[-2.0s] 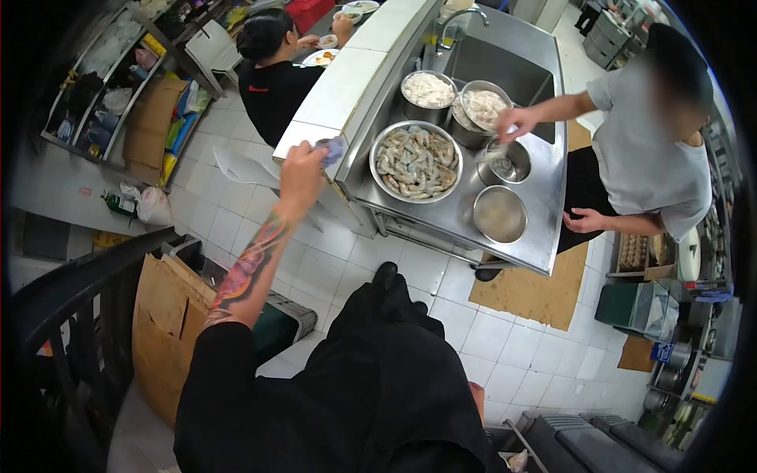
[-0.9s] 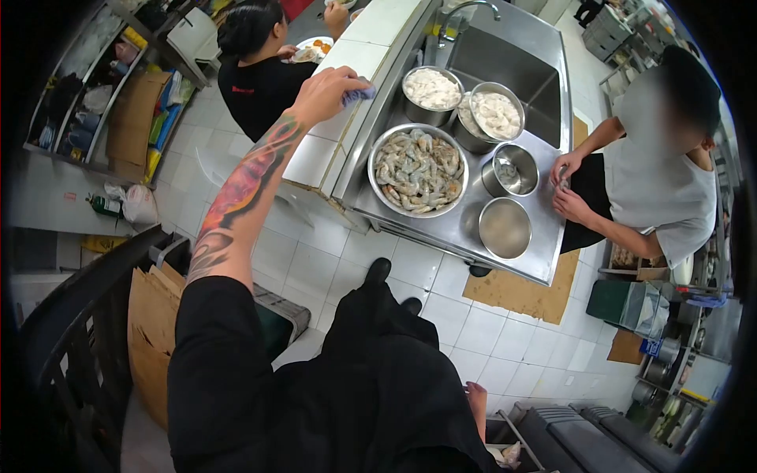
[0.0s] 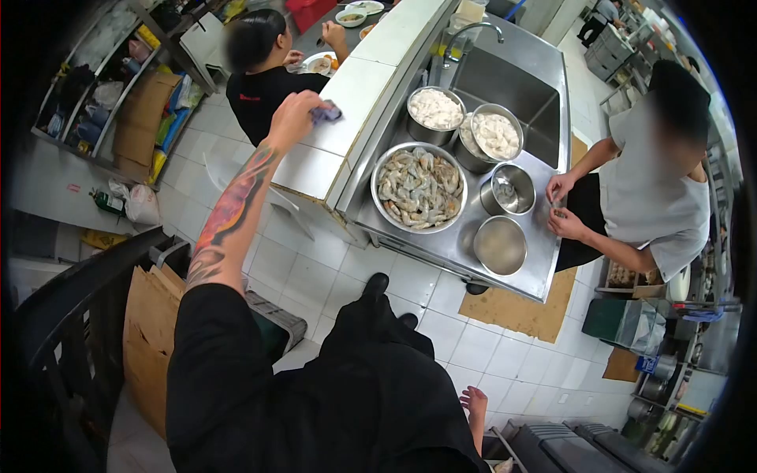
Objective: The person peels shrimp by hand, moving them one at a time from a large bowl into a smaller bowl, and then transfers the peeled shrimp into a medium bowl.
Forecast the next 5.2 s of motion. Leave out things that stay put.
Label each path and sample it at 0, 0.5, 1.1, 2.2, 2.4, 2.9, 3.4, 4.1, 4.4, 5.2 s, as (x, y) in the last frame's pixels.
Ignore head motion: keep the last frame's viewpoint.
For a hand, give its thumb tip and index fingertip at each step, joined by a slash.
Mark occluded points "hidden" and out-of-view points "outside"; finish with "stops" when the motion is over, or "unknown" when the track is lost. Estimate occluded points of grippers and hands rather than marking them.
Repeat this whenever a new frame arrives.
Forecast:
blue-purple cloth: (325, 114) (274, 161) (291, 186) (403, 36) stops
small steel bowl: (500, 245) (500, 245) (500, 245) (500, 245) (500, 245) (500, 245) (500, 245) (500, 245) (500, 245) (481, 238)
raw grey shrimp: hidden hidden hidden hidden hidden hidden (452, 158) (456, 153) (451, 149) (453, 142)
left hand: (305, 113)/(324, 107) (266, 173)/(279, 153) (281, 194)/(291, 181) (472, 105)/(485, 92) (472, 149)/(488, 142) (464, 125)/(472, 123) (452, 137)/(458, 136) (448, 146)/(456, 144) (447, 139)/(460, 139) (453, 144)/(462, 142)
right hand: (469, 385)/(467, 384) (463, 396)/(461, 394) (467, 392)/(464, 390) (478, 295)/(476, 294) (456, 214)/(457, 209) (422, 178)/(428, 171) (449, 165)/(455, 162) (463, 162)/(471, 157) (449, 152)/(451, 146) (493, 259)/(509, 255)

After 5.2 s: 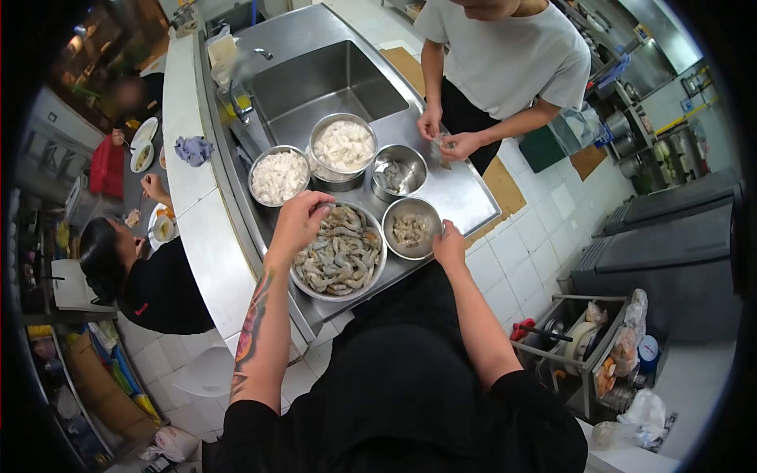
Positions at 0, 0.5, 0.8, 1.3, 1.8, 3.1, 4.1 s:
raw grey shrimp: (324, 206) (334, 207) (330, 206) (362, 217) (339, 202) (342, 205) (335, 200)
left hand: (325, 207)/(330, 196) (327, 207)/(333, 196) (324, 204)/(327, 194) (342, 206)/(347, 201) (335, 206)/(334, 198) (332, 200)/(334, 192) (337, 197)/(336, 190)
right hand: (437, 233)/(445, 217) (336, 207)/(335, 207) (331, 207)/(330, 209) (373, 212)/(370, 216) (345, 203)/(342, 190) (345, 198)/(340, 196) (344, 192)/(338, 190)

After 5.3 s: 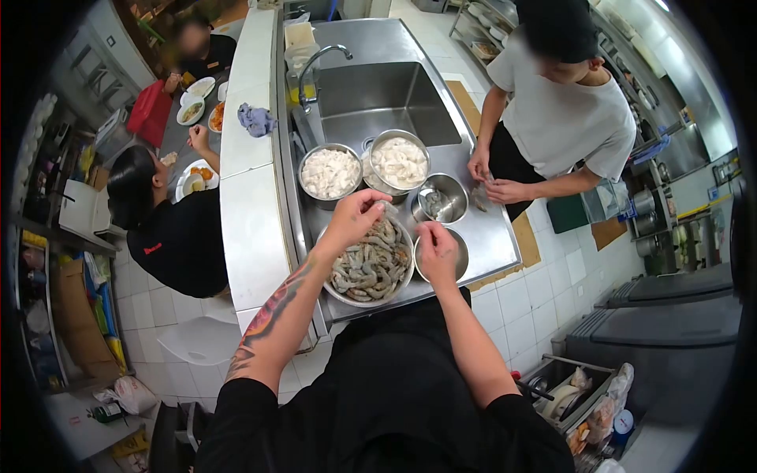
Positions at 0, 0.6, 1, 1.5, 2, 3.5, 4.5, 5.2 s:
raw grey shrimp: (399, 218) (389, 222) (392, 227) (397, 227) (436, 252) hidden hidden hidden
raw grey shrimp: hidden hidden hidden hidden hidden (392, 226) (388, 209) (386, 207)
left hand: (383, 204)/(388, 198) (388, 213)/(384, 211) (390, 216)/(388, 214) (390, 218)/(393, 210) (391, 217)/(394, 210) (386, 227)/(387, 216) (382, 206)/(387, 198) (380, 194)/(389, 196)
right hand: (424, 224)/(420, 227) (391, 225)/(389, 216) (395, 220)/(392, 215) (404, 214)/(395, 217) (442, 248)/(443, 241) (393, 222)/(393, 222) (388, 211)/(384, 208) (393, 206)/(386, 205)

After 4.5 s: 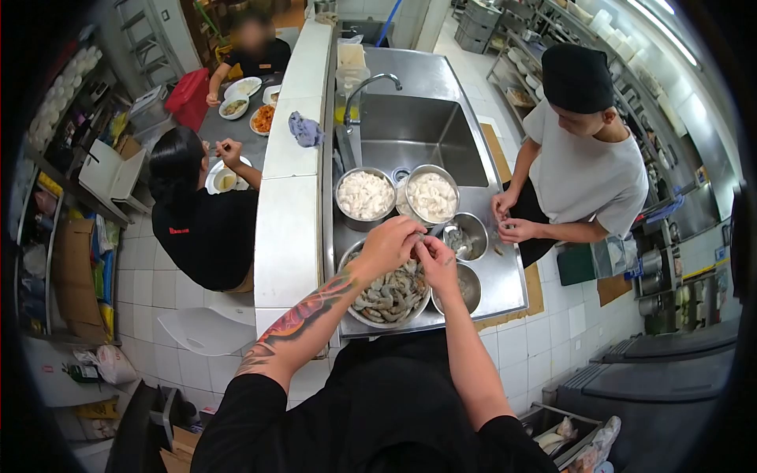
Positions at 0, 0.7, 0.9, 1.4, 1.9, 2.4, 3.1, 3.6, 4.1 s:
raw grey shrimp: (419, 239) (419, 236) (431, 246) (427, 255) (413, 246) (419, 251) (423, 250) (426, 240) (458, 252)
left hand: (416, 234)/(421, 228) (416, 224)/(423, 226) (408, 220)/(415, 221) (417, 249)/(417, 242) (413, 242)/(411, 237) (417, 241)/(420, 238) (419, 245)/(420, 238) (421, 244)/(421, 235) (412, 231)/(411, 229)
right hand: (418, 240)/(414, 237) (426, 236)/(419, 235) (441, 240)/(435, 241) (441, 266)/(445, 261) (411, 246)/(408, 236) (425, 246)/(419, 239) (427, 245)/(419, 243) (427, 241)/(425, 239) (465, 250)/(461, 247)

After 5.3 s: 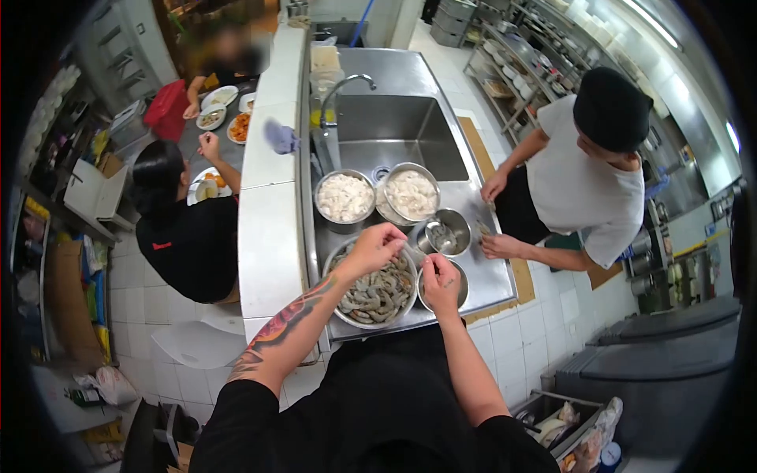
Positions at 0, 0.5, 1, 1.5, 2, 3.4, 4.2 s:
raw grey shrimp: (415, 252) (407, 242) (445, 235) hidden hidden hidden hidden
raw grey shrimp: hidden hidden hidden hidden (400, 239) (396, 239) (427, 246)
left hand: (401, 240)/(403, 237) (403, 236)/(405, 237) (388, 213)/(389, 207) (378, 204)/(378, 198) (391, 240)/(391, 234) (388, 236)/(397, 231) (390, 232)/(397, 226)
right hand: (428, 256)/(425, 260) (412, 242)/(415, 232) (451, 233)/(452, 224) (349, 261)/(348, 258) (404, 244)/(407, 236) (396, 242)/(392, 240) (430, 251)/(428, 253)

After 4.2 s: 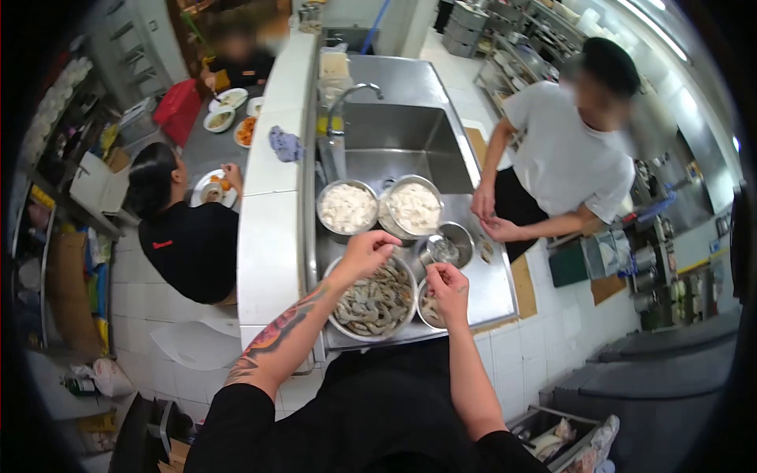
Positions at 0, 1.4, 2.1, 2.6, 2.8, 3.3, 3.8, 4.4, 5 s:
raw grey shrimp: (427, 261) (402, 264) (406, 263) (407, 264) (404, 262) (408, 261) (413, 260) (425, 273) (406, 263)
left hand: (390, 246)/(397, 240) (401, 263)/(401, 257) (402, 259)/(403, 254) (404, 256)/(406, 251) (401, 258)/(403, 253) (401, 257)/(403, 252) (405, 259)/(405, 251) (398, 264)/(402, 258) (403, 260)/(405, 254)
right hand: (430, 266)/(428, 268) (406, 265)/(404, 258) (412, 262)/(408, 256) (416, 258)/(408, 255) (406, 260)/(405, 255) (411, 257)/(407, 254) (418, 257)/(418, 254) (435, 274)/(432, 270) (409, 265)/(402, 263)

